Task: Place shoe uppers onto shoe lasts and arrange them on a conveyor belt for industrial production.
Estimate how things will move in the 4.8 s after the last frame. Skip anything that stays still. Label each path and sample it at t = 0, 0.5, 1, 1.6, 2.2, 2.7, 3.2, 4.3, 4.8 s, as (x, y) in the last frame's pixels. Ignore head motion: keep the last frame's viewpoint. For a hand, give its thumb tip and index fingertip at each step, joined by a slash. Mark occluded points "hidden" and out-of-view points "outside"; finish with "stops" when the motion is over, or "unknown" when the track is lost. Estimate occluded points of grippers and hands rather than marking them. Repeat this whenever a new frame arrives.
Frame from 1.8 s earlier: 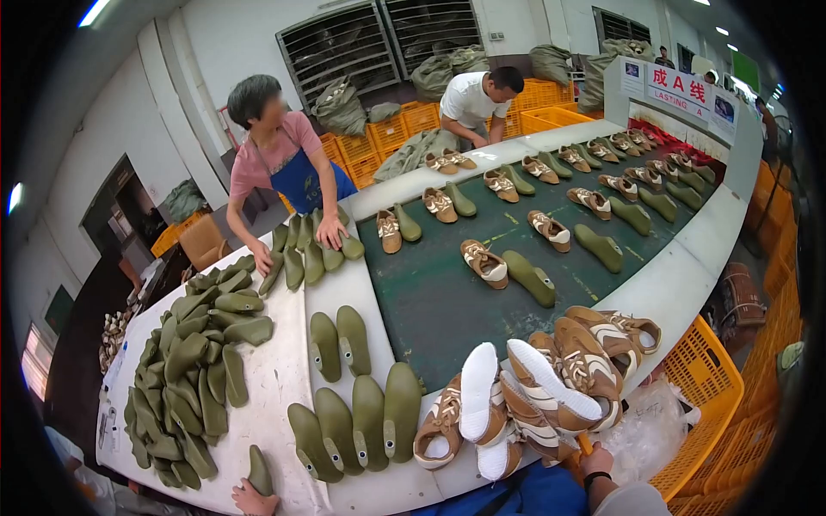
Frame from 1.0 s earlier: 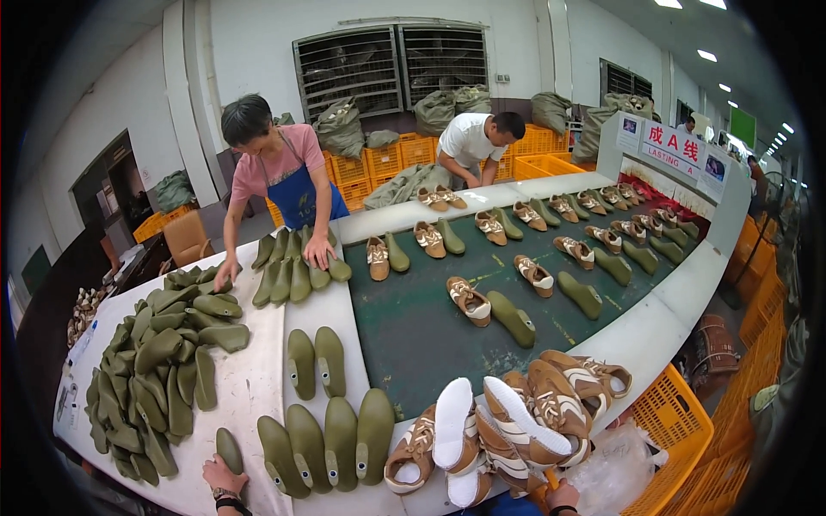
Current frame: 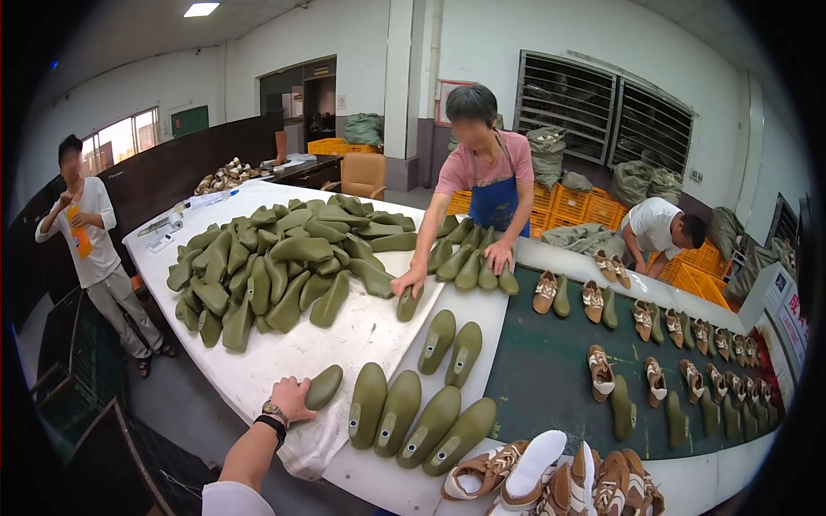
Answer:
green shoe last: (321, 388) (322, 386) (314, 387) (414, 297) (558, 394) (567, 400) (580, 395) stops
brown shoe upper with white stripes: (534, 467) (534, 467) (534, 467) (534, 467) (534, 467) (534, 467) (534, 467) (508, 431) (484, 421)
brown shoe upper with white stripes: (581, 481) (581, 481) (581, 481) (581, 481) (581, 481) (581, 481) (581, 481) (569, 479) (665, 482)
left hand: (314, 414)/(305, 386) (316, 411)/(303, 386) (311, 411)/(297, 387) (406, 325)/(399, 291) (556, 401)/(556, 381) (569, 405)/(562, 378) (533, 505)/(562, 474) (444, 446)/(470, 437) (423, 437)/(449, 429)

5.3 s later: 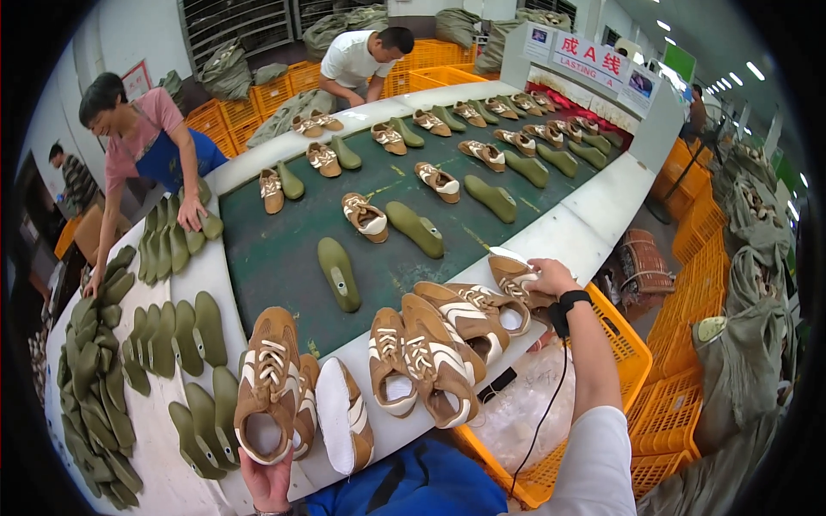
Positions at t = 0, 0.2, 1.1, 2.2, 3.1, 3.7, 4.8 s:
brown shoe upper with white stripes: (268, 384) (282, 377) (301, 404) (301, 386) (250, 291) (312, 249) (317, 241)
left hand: (234, 444)/(248, 419) (243, 443)/(257, 415) (297, 437)/(261, 400) (266, 393)/(252, 365) (230, 281)/(228, 275) (298, 253)/(288, 249) (267, 436)/(242, 418)
right hand: (530, 288)/(531, 264) (520, 286)/(533, 261) (334, 416)/(313, 388) (333, 418)/(318, 421) (481, 427)/(487, 414) (463, 455)/(462, 448) (454, 428)/(459, 416)

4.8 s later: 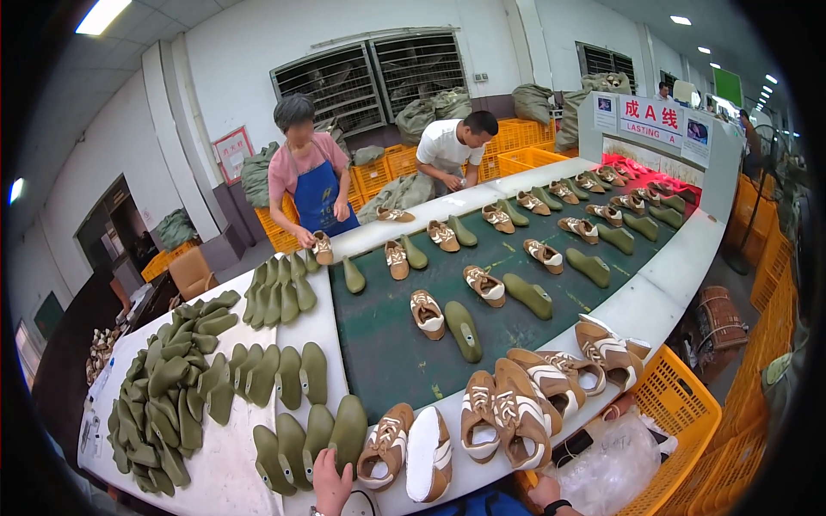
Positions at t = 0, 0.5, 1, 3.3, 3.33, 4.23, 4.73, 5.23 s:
green shoe last: (346, 433) (344, 435) (352, 431) (371, 371) stops
brown shoe upper with white stripes: (521, 413) (521, 413) (521, 413) (521, 413) (521, 413) (475, 408) (439, 407) (437, 421)
left hand: (352, 468)/(333, 449) (341, 459)/(322, 447) (350, 460)/(329, 436) (324, 472)/(316, 451) (332, 471)/(324, 450) (452, 461)/(434, 424) (417, 452)/(403, 425) (414, 445)/(408, 439)
right hand: (529, 487)/(536, 477) (529, 488)/(531, 485) (526, 482)/(531, 488) (599, 442)/(602, 438) (601, 429)/(603, 424) (491, 446)/(498, 413) (449, 450)/(452, 419) (441, 449)/(431, 438)

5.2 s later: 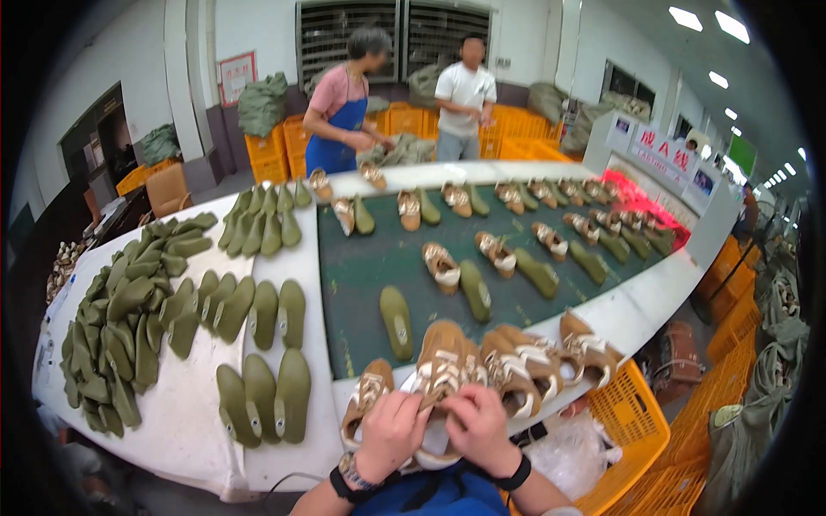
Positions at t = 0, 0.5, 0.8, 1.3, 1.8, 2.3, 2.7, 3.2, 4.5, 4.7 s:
brown shoe upper with white stripes: (440, 384) (443, 388) (449, 391) (441, 397) (425, 385) (411, 393) (410, 404) (415, 391) (311, 356) (302, 363)
left hand: (425, 409)/(421, 402) (415, 398)/(411, 387) (421, 406)/(430, 388) (421, 429)/(430, 428) (416, 428)/(416, 415) (409, 430)/(408, 421) (411, 434)/(406, 426) (421, 436)/(422, 422) (315, 425)/(299, 414) (311, 432)/(295, 421)
right hand: (452, 416)/(447, 403) (450, 417)/(444, 421) (460, 414)/(454, 417) (462, 410)/(468, 392) (437, 416)/(437, 410) (418, 433)/(416, 424) (421, 433)/(420, 424) (427, 429)/(425, 430) (492, 461)/(496, 451) (487, 446)/(496, 438)

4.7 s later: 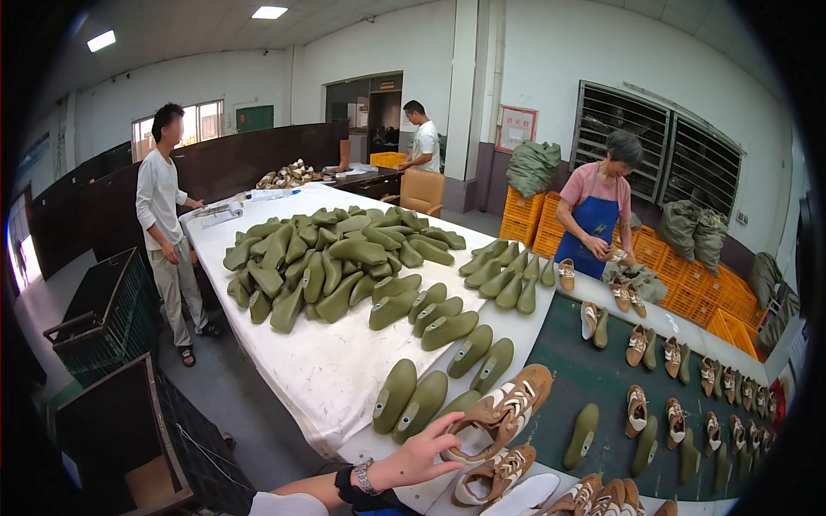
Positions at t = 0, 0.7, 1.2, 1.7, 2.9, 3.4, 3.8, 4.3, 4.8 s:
brown shoe upper with white stripes: (501, 414) (520, 464) (600, 362) (590, 375) (597, 384) stops
green shoe last: (452, 415) (452, 415) (452, 415) (452, 415) (453, 416) (466, 427) stops
green shoe last: (492, 366) (492, 366) (492, 366) (492, 366) (492, 366) (485, 360) (526, 384) (525, 410) (541, 416)
left hand: (462, 466)/(459, 450) (476, 505)/(474, 490) (547, 388)/(544, 373) (569, 398)/(566, 383) (470, 423)/(478, 395) (480, 380)/(481, 353) (516, 388)/(525, 377) (512, 421)/(519, 405) (476, 470)/(489, 454)

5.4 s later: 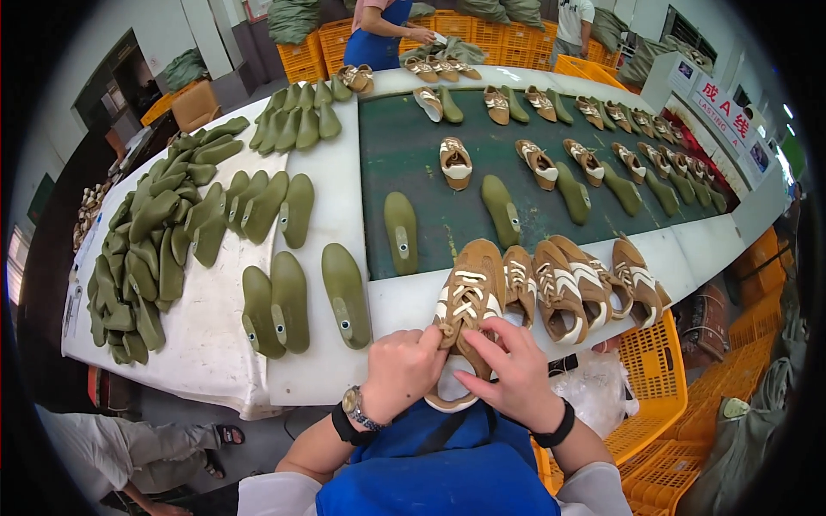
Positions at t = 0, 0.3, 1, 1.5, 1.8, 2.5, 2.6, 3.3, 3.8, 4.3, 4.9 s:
brown shoe upper with white stripes: (466, 320) (466, 319) (464, 327) (458, 337) (453, 344) (454, 348) (450, 349) (451, 347) (452, 348) (459, 334) (456, 312)
left hand: (441, 345)/(428, 346) (455, 345)/(440, 346) (455, 341)/(452, 305) (456, 350)/(459, 334) (455, 361)/(457, 351) (420, 361)/(422, 354) (422, 361)/(423, 354) (438, 347)/(443, 339) (434, 345)/(433, 336) (431, 333)/(405, 290) (430, 345)/(445, 321)
right hand: (477, 365)/(479, 336) (491, 353)/(478, 332) (479, 346)/(484, 338) (480, 353)/(482, 346) (471, 362)/(474, 354) (477, 363)/(483, 358) (475, 363)/(479, 358) (475, 358)/(480, 353) (476, 357)/(480, 352) (463, 364)/(466, 358) (479, 342)/(498, 313)

